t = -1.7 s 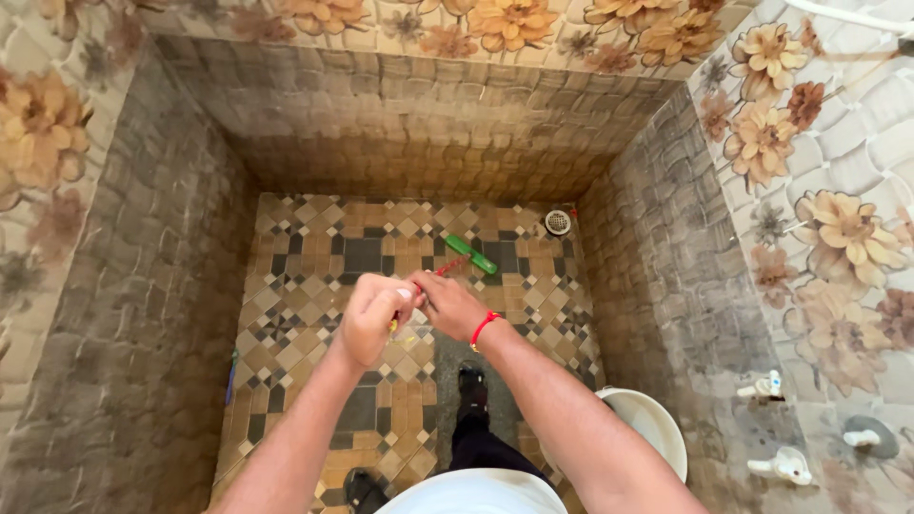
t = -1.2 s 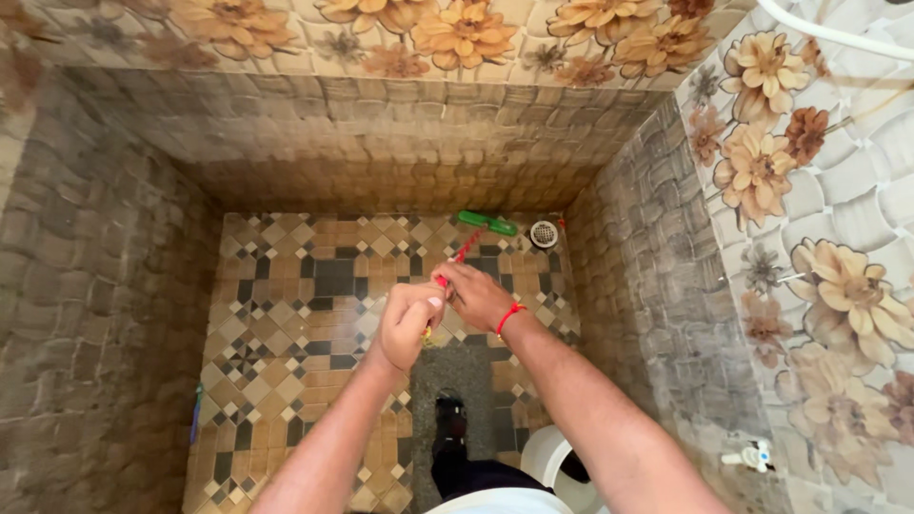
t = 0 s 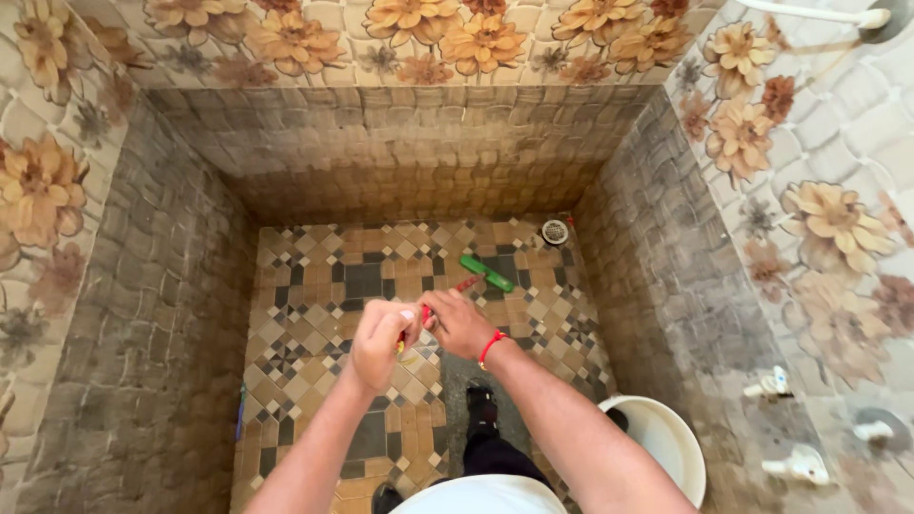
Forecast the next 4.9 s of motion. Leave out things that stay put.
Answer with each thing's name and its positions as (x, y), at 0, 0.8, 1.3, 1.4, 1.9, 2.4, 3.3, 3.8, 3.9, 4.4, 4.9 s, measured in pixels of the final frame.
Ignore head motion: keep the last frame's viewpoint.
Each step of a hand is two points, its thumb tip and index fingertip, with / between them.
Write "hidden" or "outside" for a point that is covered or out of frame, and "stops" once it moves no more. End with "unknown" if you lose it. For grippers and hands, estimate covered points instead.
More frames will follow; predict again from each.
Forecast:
floor squeegee with red handle and green head: (460, 288) (458, 334) (523, 255) (540, 235) (570, 199) (535, 250) (469, 288) (534, 196) (543, 185) (549, 187) (506, 249)
left hand: (403, 314)/(399, 345) (448, 389)/(428, 423) (498, 284)/(481, 319) (515, 263)/(500, 295) (563, 223)/(551, 252) (522, 297)/(504, 325) (451, 319)/(452, 372) (527, 223)/(529, 258) (539, 205)/(539, 243) (535, 204)/(540, 239) (487, 259)/(485, 266)
right hand: (425, 319)/(422, 308) (442, 369)/(436, 350) (494, 298)/(488, 280) (507, 279)/(503, 262) (544, 245)/(536, 229) (508, 300)/(500, 280) (450, 332)/(449, 319) (521, 249)/(511, 234) (527, 232)/(523, 221) (524, 230)/(521, 218) (477, 283)/(473, 267)

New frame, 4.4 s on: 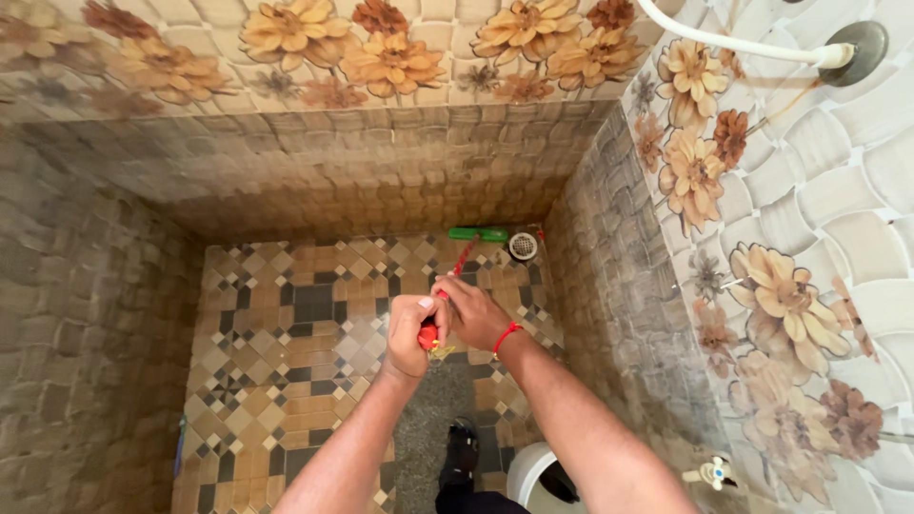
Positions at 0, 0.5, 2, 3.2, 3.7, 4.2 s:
floor squeegee with red handle and green head: (460, 264) (398, 349) (298, 423) (396, 308) (260, 429) (214, 454)
left hand: (426, 305)/(437, 339) (347, 393)/(357, 387) outside (315, 379)/(331, 399) outside outside
right hand: (439, 304)/(436, 291) (378, 374)/(375, 353) (273, 437)/(264, 424) (382, 345)/(374, 333) (264, 453)/(247, 441) (186, 491)/(182, 473)

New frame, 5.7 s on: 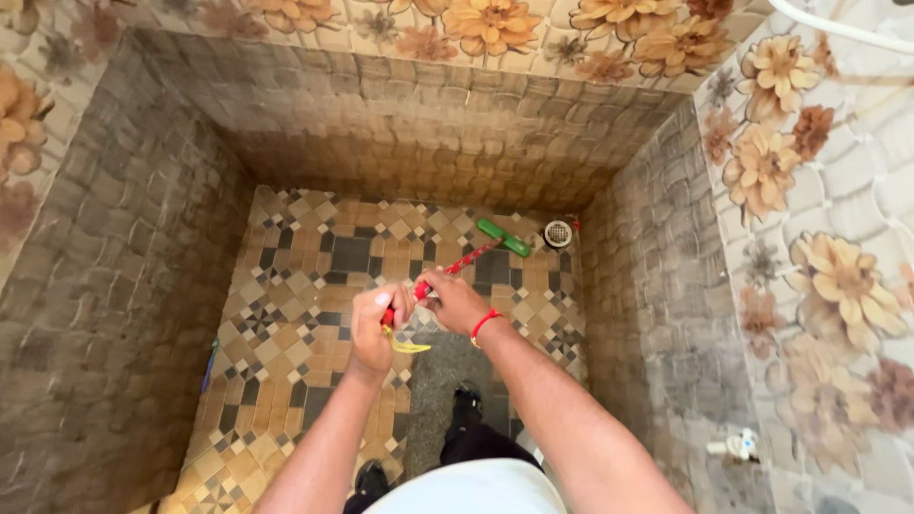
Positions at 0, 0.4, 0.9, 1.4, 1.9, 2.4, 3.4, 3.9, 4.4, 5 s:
floor squeegee with red handle and green head: (458, 266) (455, 368) (432, 420) (410, 429) (356, 443) (303, 446) (365, 376) (478, 296) (513, 239) (436, 275)
left hand: (383, 295)/(393, 323) (358, 365)/(364, 399) (297, 459)/(307, 484) (268, 501)/outside (248, 500)/outside outside (296, 479)/(285, 488) (439, 373)/(421, 376) (493, 293)/(478, 309) (404, 363)/(390, 369)
right hand: (420, 299)/(419, 285) (395, 371)/(403, 342) (372, 435)/(365, 400) (373, 447)/(360, 420) (337, 455)/(331, 424) (288, 458)/(288, 434) (347, 414)/(354, 394) (441, 341)/(451, 331) (472, 285)/(486, 282) (404, 327)/(415, 319)

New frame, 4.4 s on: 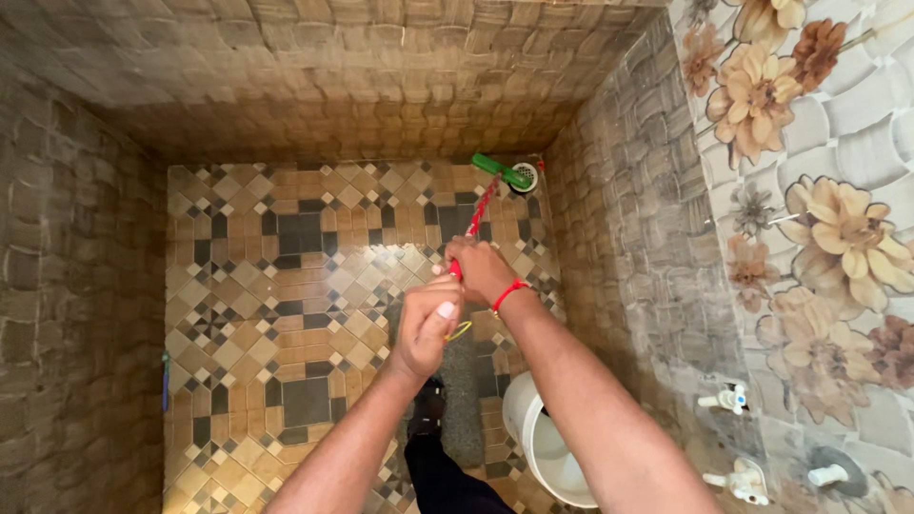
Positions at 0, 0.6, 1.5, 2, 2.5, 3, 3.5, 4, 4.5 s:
floor squeegee with red handle and green head: (476, 221) (386, 288) (237, 375) (331, 258) (357, 177) (382, 141) (353, 135) (342, 134) (346, 195)
left hand: (455, 310)/(442, 325) (357, 423)/(342, 429) outside (302, 368)/(306, 381) (352, 193)/(365, 238) (357, 102)/(364, 154) (320, 93)/(327, 149) (262, 79)/(275, 148) (256, 203)/(277, 257)
right hand: (439, 276)/(454, 268) (366, 342)/(377, 329) (267, 407)/(268, 384) (344, 316)/(344, 298) (368, 249)/(365, 230) (366, 190)/(363, 171) (321, 178)/(322, 163) (291, 169)/(297, 166) (302, 245)/(315, 243)

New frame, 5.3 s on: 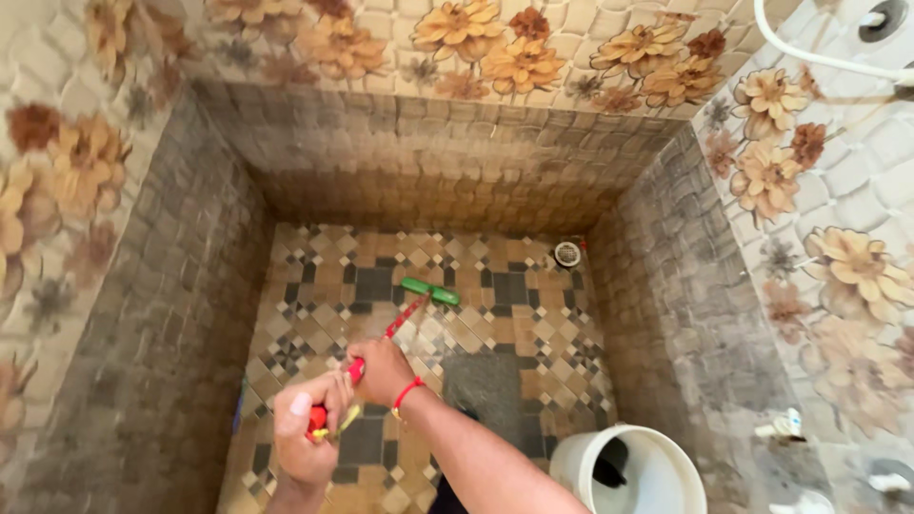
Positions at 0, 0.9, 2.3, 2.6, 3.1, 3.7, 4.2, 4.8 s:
floor squeegee with red handle and green head: (394, 326) (393, 398) (557, 238) (527, 254) (427, 324) (440, 303) (524, 228) (497, 261)
left hand: (300, 402)/(326, 427) (284, 470)/(300, 487) (532, 267)/(524, 285) (491, 300)/(482, 317) (337, 397)/(343, 419) (362, 346)/(368, 372) (489, 243)/(486, 267) (458, 307)/(453, 327)
right hand: (346, 373)/(356, 369) (370, 420)/(370, 408) (527, 279)/(525, 270) (499, 303)/(497, 293) (396, 374)/(396, 352) (410, 340)/(411, 321) (495, 268)/(493, 255) (474, 308)/(470, 293)

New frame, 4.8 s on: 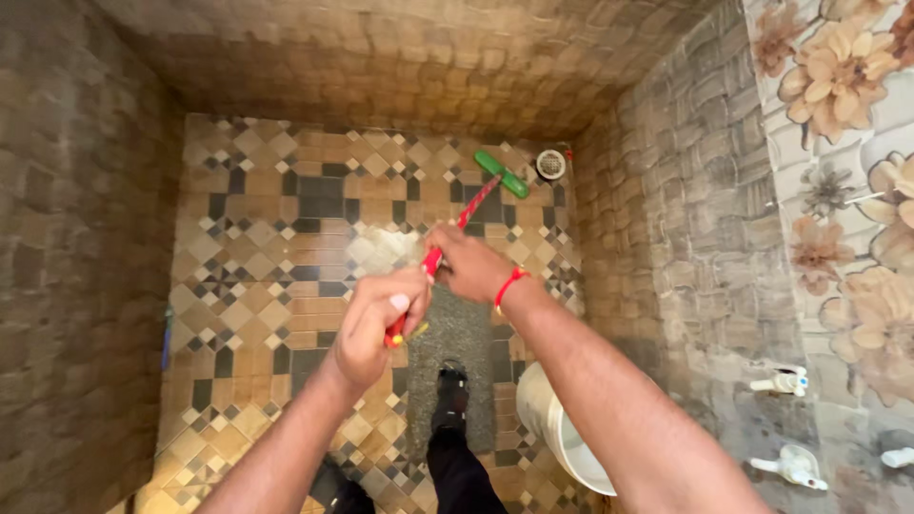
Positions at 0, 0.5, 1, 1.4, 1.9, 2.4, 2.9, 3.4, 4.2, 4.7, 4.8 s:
floor squeegee with red handle and green head: (466, 216) (265, 330) (213, 386) (377, 245) (477, 158) (475, 292) outside (420, 496) (588, 264) (592, 249) (576, 260)
left hand: (398, 299)/(393, 322) (29, 496)/(83, 513) outside (223, 293)/(250, 339) (393, 202)/(410, 239) (412, 425)/(409, 443) outside outside (599, 368)/(586, 379) (589, 333)/(577, 349) (550, 348)/(561, 354)
right hand: (436, 269)/(431, 249) (255, 370)/(259, 342) (228, 399)/(232, 369) (337, 279)/(345, 257) (428, 215)/(429, 196) (422, 335)/(422, 313) outside/(333, 495) outside/(392, 499) (532, 326)/(536, 305) (529, 314)/(532, 290) (507, 319)/(507, 302)

